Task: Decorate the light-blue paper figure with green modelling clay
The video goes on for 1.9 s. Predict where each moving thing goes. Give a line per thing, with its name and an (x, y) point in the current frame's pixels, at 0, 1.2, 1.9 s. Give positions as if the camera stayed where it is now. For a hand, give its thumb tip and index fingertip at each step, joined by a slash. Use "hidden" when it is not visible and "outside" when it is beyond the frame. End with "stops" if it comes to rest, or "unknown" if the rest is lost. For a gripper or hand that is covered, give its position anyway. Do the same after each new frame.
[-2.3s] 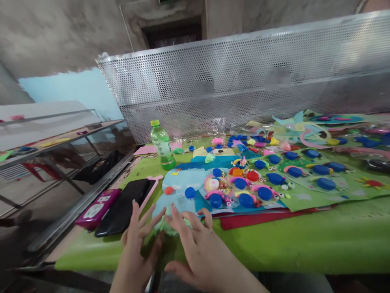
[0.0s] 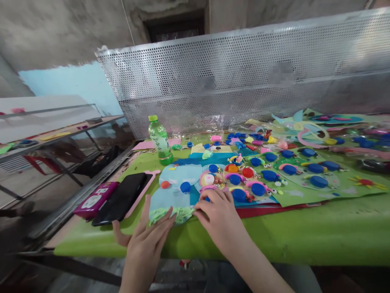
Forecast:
left hand: (168, 227)/(176, 218) (156, 214)/(164, 211) (157, 253)/(153, 225)
right hand: (196, 210)/(195, 212) (195, 210)/(190, 213) (166, 242)/(176, 210)

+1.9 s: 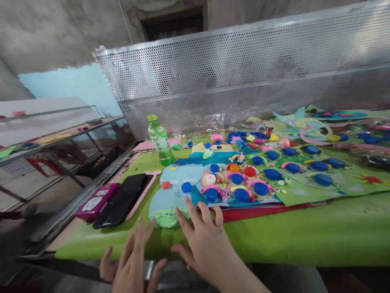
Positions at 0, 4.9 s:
right hand: (167, 246)/(176, 211) (287, 211)/(264, 200)

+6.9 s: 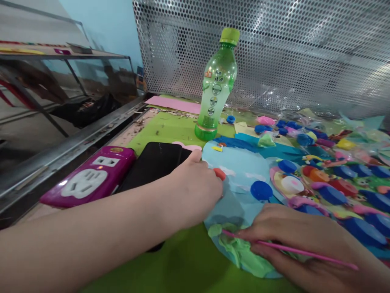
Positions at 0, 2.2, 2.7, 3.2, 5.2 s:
pink sculpting tool: (289, 250) hidden hidden (294, 234) hidden

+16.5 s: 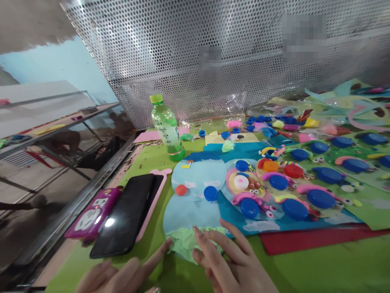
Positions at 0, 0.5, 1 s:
pink sculpting tool: hidden (213, 257) (178, 273)
right hand: (215, 257)/(197, 231) (220, 263)/(189, 248) (172, 276)/(156, 249)

